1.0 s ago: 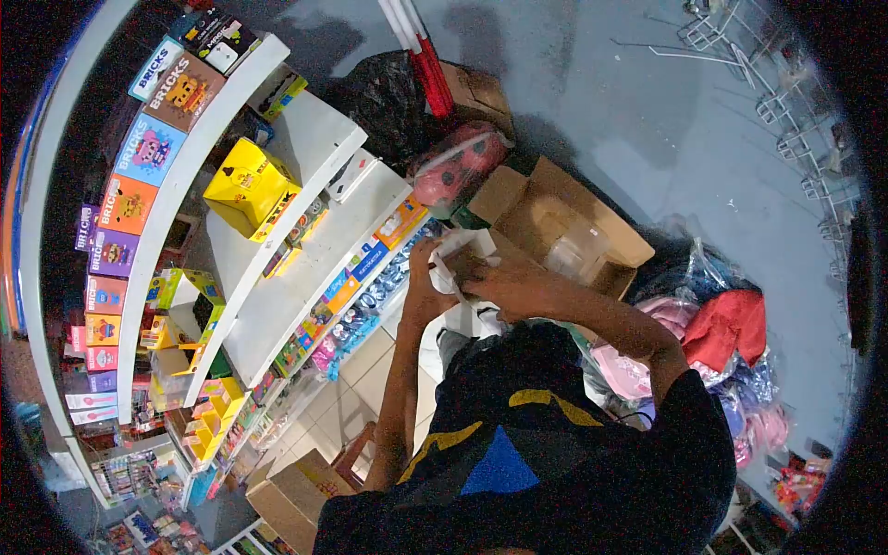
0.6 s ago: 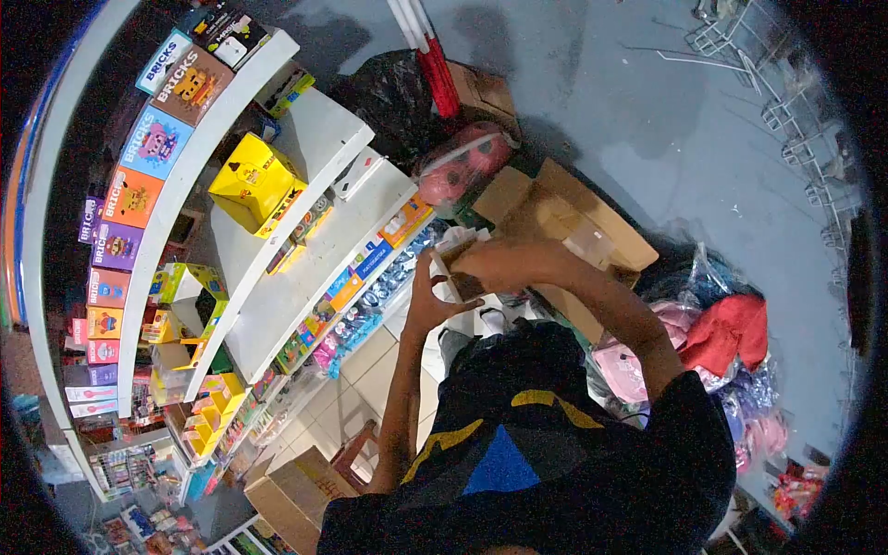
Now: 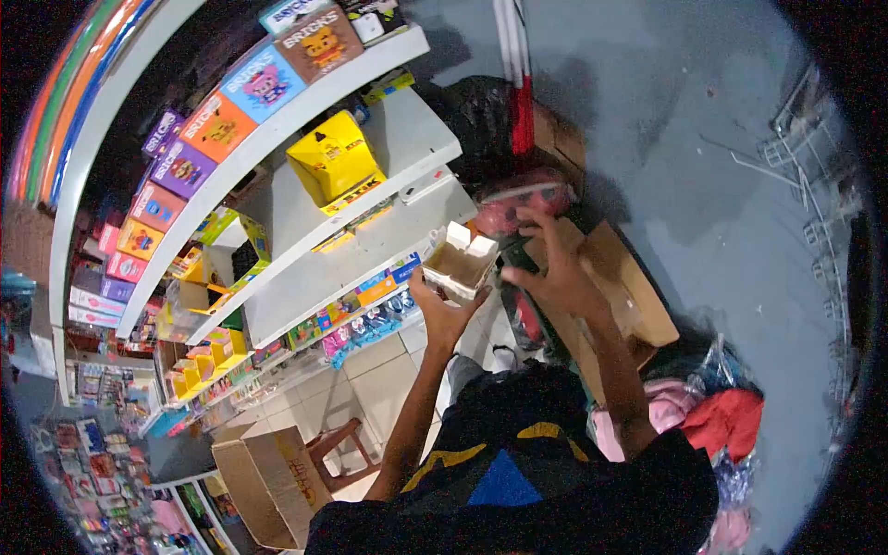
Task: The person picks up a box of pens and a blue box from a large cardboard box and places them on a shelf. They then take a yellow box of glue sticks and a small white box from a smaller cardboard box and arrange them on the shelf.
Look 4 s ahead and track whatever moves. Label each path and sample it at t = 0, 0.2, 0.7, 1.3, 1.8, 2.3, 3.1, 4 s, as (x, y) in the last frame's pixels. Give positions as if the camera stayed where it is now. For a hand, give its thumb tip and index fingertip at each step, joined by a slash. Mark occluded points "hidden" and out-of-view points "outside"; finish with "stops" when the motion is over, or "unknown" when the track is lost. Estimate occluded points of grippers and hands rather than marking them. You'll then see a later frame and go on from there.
small white and orange open box: (461, 264) (461, 239) (420, 127) (389, 131) stops
clear plastic container: (605, 321) (605, 321) (605, 321) (605, 321) (605, 321) (605, 321) (605, 321) (618, 307)
left hand: (489, 292)/(433, 261) (489, 268)/(423, 243) (365, 233)/(315, 219) (330, 224)/(318, 207) (328, 221)/(317, 210) (332, 221)/(317, 208) (347, 220)/(313, 209) (344, 224)/(320, 207)
right hand: (505, 277)/(519, 215) (475, 285)/(502, 209) (442, 151)/(446, 105) (418, 157)/(412, 125) (411, 165)/(408, 129) (414, 166)/(415, 128) (544, 314)/(546, 306) (613, 334)/(620, 335)

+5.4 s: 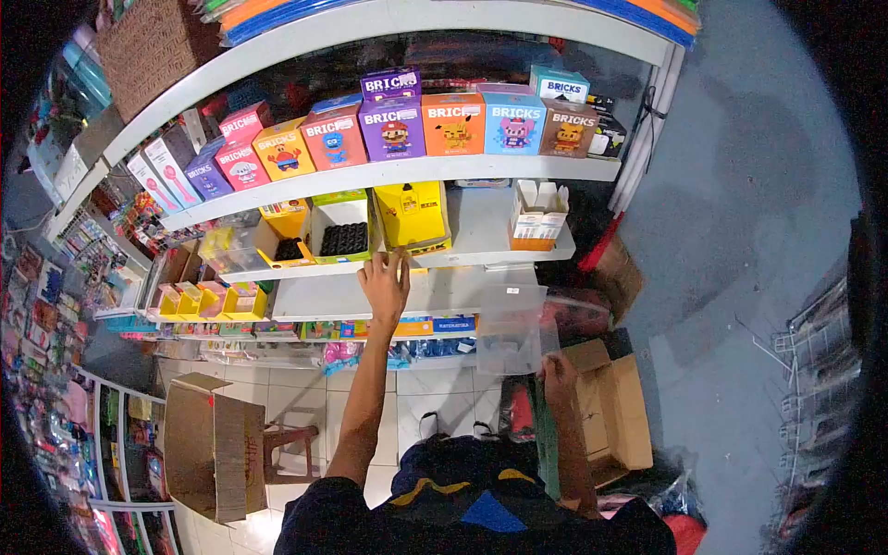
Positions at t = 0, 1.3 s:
clear plastic container: (515, 329) (490, 291)
left hand: (402, 263)/(398, 247) (451, 318)/(435, 283)
right hand: (546, 361)/(544, 362) (537, 297)/(534, 299)

